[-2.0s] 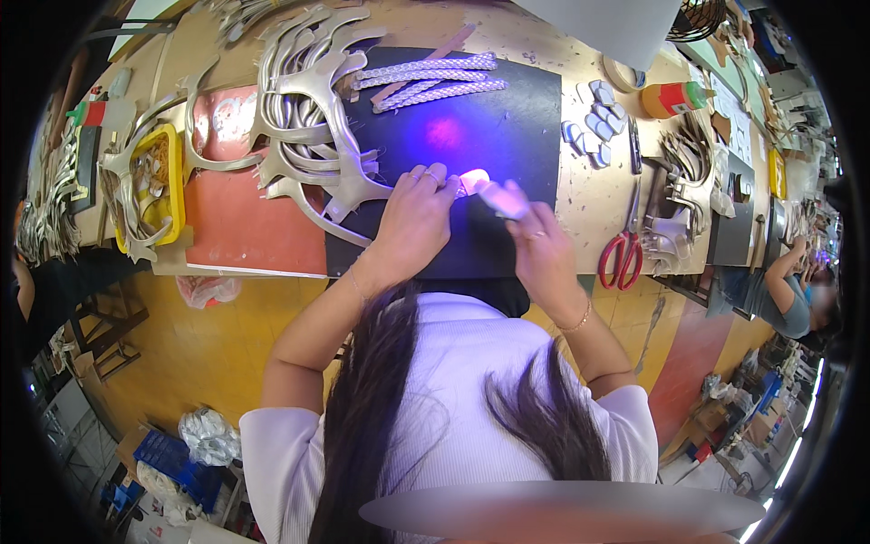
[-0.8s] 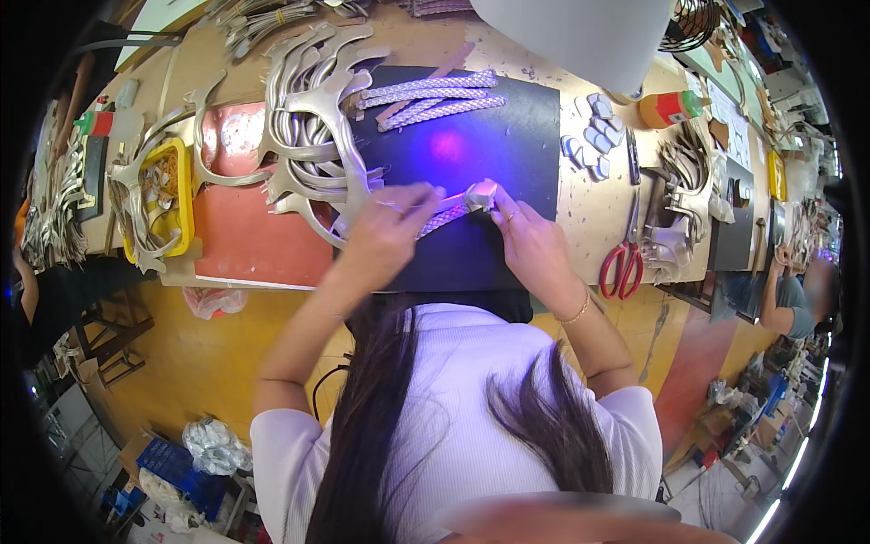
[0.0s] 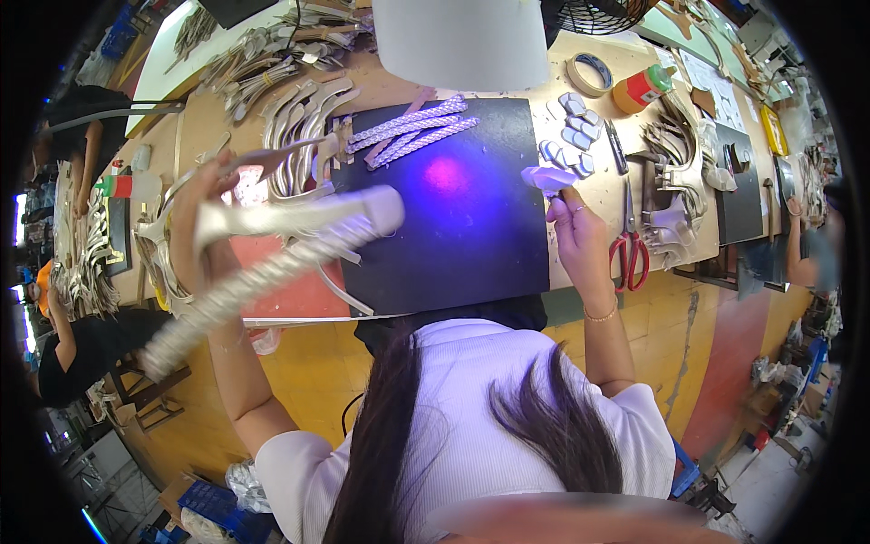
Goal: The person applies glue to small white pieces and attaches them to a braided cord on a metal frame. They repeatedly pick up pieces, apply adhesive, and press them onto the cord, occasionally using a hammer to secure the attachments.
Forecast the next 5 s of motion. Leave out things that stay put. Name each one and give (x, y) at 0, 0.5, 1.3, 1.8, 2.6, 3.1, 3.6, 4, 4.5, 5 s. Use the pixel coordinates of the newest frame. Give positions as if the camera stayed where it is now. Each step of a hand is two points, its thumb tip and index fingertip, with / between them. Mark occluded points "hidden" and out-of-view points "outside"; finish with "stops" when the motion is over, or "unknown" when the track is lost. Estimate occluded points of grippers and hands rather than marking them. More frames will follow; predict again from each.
wooden-handled hammer: (553, 186) (432, 206) (530, 182) (510, 226) (527, 228) (510, 240) (511, 177) (539, 179) stops
metallic sandal upper with braid attached: (224, 211) (249, 140) (385, 257) (393, 248) (396, 239) (397, 237) (398, 235) (443, 258) (775, 191) (705, 150)
metallic branched sandal upper: (213, 200) (213, 200) (213, 200) (213, 200) (213, 200) (213, 200) (213, 200) (213, 200) (213, 200) (220, 175)
left hand: (220, 200)/(210, 157) (232, 153)/(238, 152) (385, 267)/(392, 248) (391, 258)/(396, 224) (393, 246)/(401, 214) (395, 241)/(403, 210) (397, 239)/(409, 212) (457, 242)/(457, 249) (261, 156)/(247, 153) (259, 155)/(252, 158)
right hand: (557, 199)/(552, 185) (401, 205)/(381, 169) (528, 196)/(525, 168) (523, 240)/(511, 201) (518, 249)/(512, 208) (519, 255)/(506, 222) (516, 195)/(511, 161) (486, 249)/(488, 232) (771, 205)/(775, 173) (671, 184)/(692, 152)

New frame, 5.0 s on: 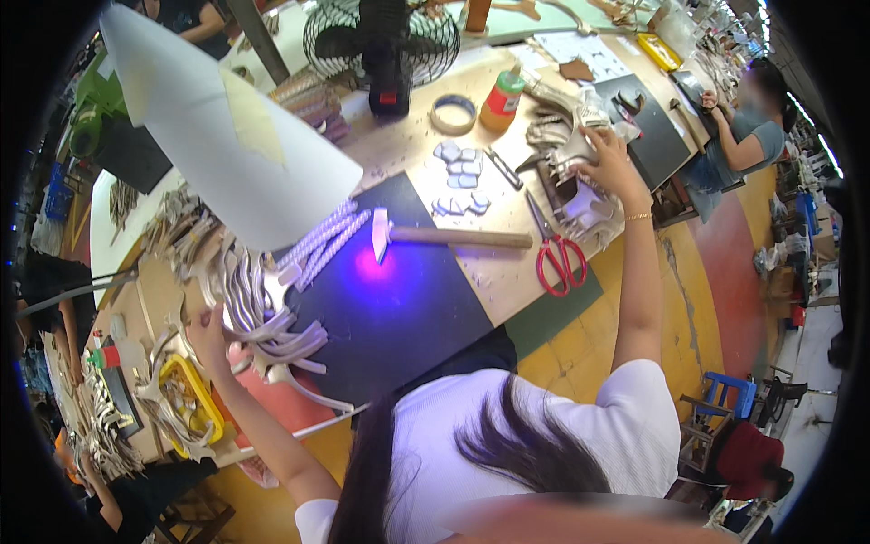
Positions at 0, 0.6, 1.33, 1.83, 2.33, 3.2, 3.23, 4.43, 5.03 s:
metallic sandal upper with braid attached: (587, 120) (561, 117) hidden hidden hidden hidden hidden hidden hidden
metallic branched sandal upper: (188, 333) (341, 336) (316, 327) (315, 322) (313, 321) (318, 329) (318, 328) (318, 321) (318, 319)
braided silver strip: hidden hidden hidden (310, 232) (331, 262) (379, 325) (379, 325) (336, 345) (339, 349)
left hand: (214, 303)/(210, 307) (341, 326)/(327, 316) (402, 332)/(398, 310) (406, 330)/(399, 308) (395, 329)/(398, 305) (397, 331)/(389, 309) (396, 331)/(389, 309) (396, 311)/(395, 288) (403, 299)/(398, 282)
right hand: (575, 168)/(580, 127) (479, 187)/(472, 160) (337, 193)/(335, 178) (352, 187)/(345, 187) (396, 165)/(397, 154) (418, 310)/(413, 291) (422, 306)/(419, 286) (414, 291)/(416, 281) (414, 291)/(416, 281)

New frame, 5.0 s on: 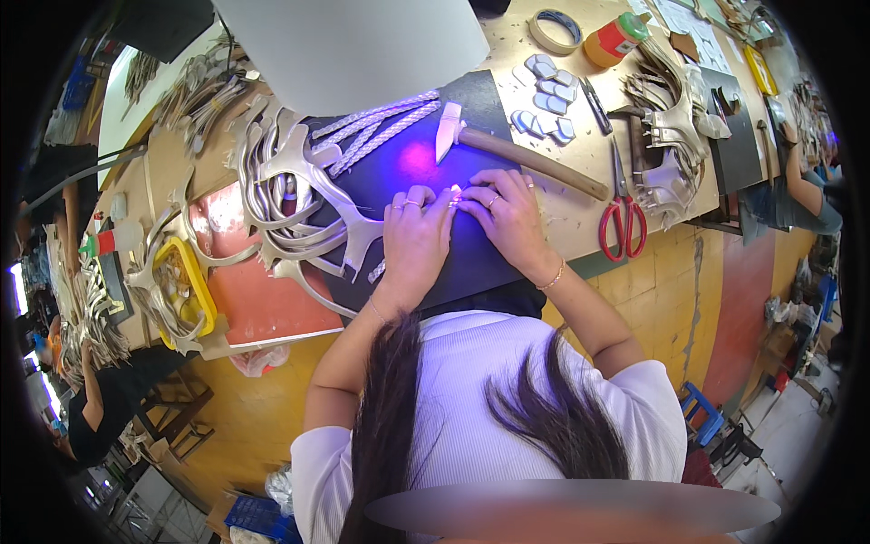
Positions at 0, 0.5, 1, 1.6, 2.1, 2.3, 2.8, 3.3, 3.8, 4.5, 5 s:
red-handled scissors: (620, 201) (620, 201) (620, 203) (649, 218) (536, 257) (523, 268) (524, 269) (528, 270) (631, 191) (609, 186) (613, 189)
metallic branched sandal upper: (353, 218) (353, 217) (355, 218) (355, 216) (343, 221) (337, 218) (336, 216) (341, 213) (346, 218) stops
braided silver strip: (381, 268) (388, 270) (386, 269) (423, 223) (423, 223) (423, 223) (423, 223) (423, 223) (423, 223) (459, 214) (448, 204)
left hand: (450, 211)/(450, 190) (449, 206)/(443, 191) (448, 207)/(441, 200) (446, 206)/(433, 188) (439, 241)/(407, 163) (438, 247)/(408, 164) (439, 248)/(411, 169) (442, 249)/(410, 165) (442, 212)/(440, 200) (452, 220)/(448, 200) (446, 219)/(446, 200)
right hand: (465, 205)/(470, 194) (466, 206)/(467, 193) (622, 222)/(633, 201) (641, 224)/(657, 208) (550, 303)/(525, 244) (545, 315)/(510, 260) (537, 321)/(512, 260) (536, 323)/(519, 263) (619, 198)/(635, 168) (587, 203)/(597, 178) (471, 234)/(466, 205)

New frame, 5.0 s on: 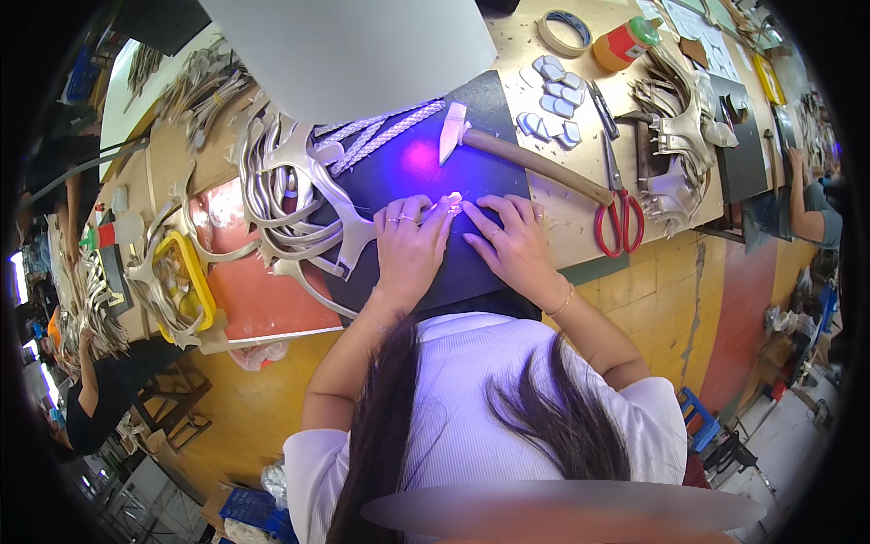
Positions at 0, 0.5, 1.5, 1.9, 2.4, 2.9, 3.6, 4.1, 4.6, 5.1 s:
metallic branched sandal upper: (349, 218) (347, 218) (325, 172) (341, 214) (339, 218) (339, 219) (336, 220) (339, 226) stops
braided silver strip: (450, 209) (459, 212) (421, 254) (424, 244) (432, 215) (429, 221) (424, 226) (430, 215) (430, 215) (361, 282)
left hand: (448, 220)/(448, 201) (443, 215)/(443, 200) (401, 171)/(404, 157) (424, 198)/(426, 182) (420, 217)/(436, 190) (419, 221)/(433, 198) (419, 230)/(436, 206) (435, 229)/(437, 206) stops
right hand: (473, 236)/(469, 207) (465, 224)/(467, 206) (462, 220)/(465, 207) (462, 221)/(468, 207) (456, 212)/(461, 201) (455, 222)/(457, 207) (454, 224)/(460, 209) (460, 226)/(463, 209) stops

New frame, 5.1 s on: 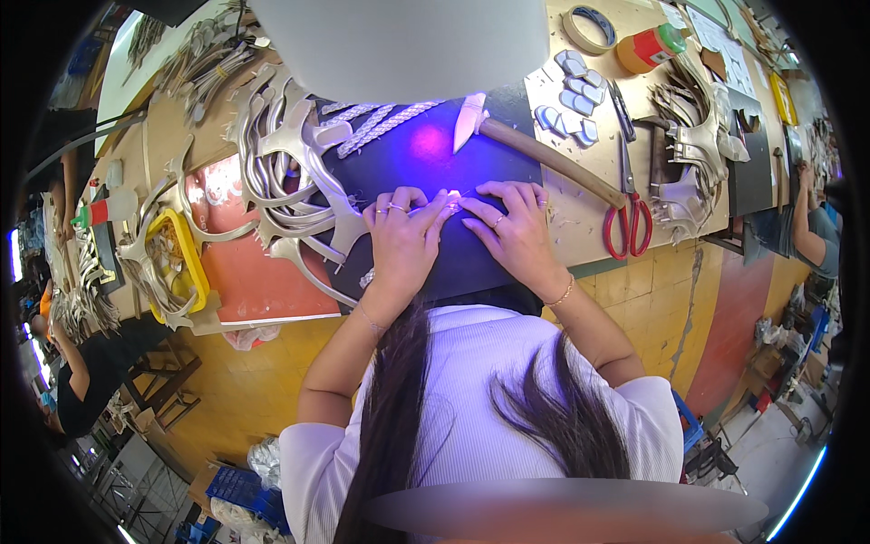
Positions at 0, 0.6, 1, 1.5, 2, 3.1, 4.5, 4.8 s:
wooden-handled hammer: (538, 152) (538, 152) (538, 152) (538, 152) (538, 152) (538, 152) (538, 152) (518, 140)
small white adhesive patch: hidden hidden hidden (565, 115) (590, 133) (466, 199) (456, 201) (469, 192)
right hand: (471, 223)/(467, 202) (472, 212)/(473, 200) (477, 209)/(479, 197) (573, 127)/(566, 110) (592, 114)/(597, 118) (476, 205)/(475, 194) (470, 220)/(463, 207) (506, 160)/(492, 136)

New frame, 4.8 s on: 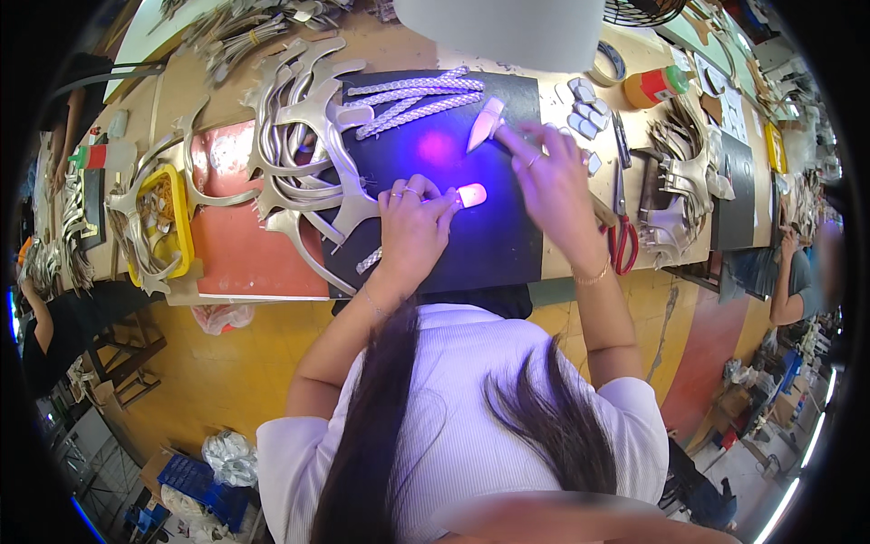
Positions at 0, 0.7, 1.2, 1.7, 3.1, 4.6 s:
wooden-handled hammer: (525, 152) (505, 212) (497, 213) (524, 216) (492, 187) (490, 221)
right hand: (512, 168)/(503, 144) (507, 231)/(503, 193) (504, 233)/(498, 194) (509, 232)/(508, 191) (496, 208)/(488, 170) (508, 235)/(501, 194)

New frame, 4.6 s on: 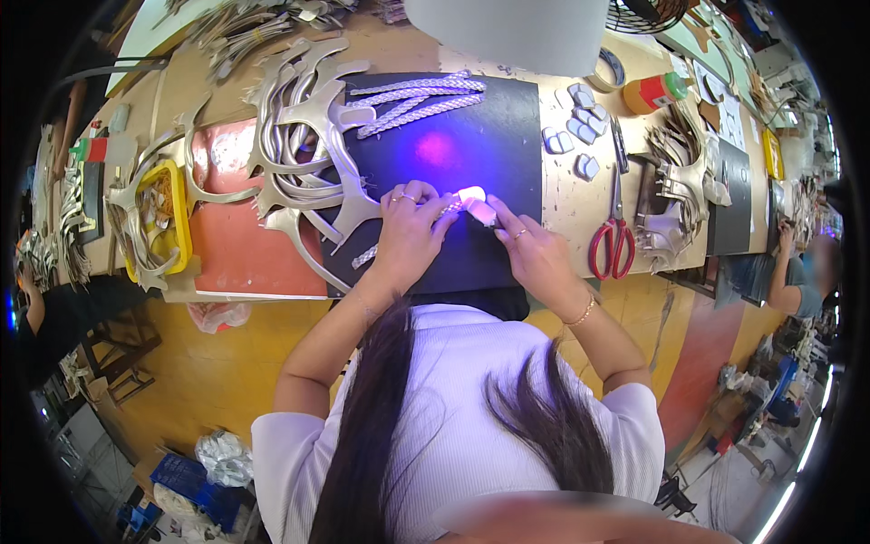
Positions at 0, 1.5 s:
wooden-handled hammer: (488, 219) (552, 189)
braided silver strip: (368, 256) (405, 225)
left hand: (451, 218)/(451, 198) (330, 203)/(365, 179)
right hand: (506, 232)/(500, 192) (554, 203)/(549, 190)

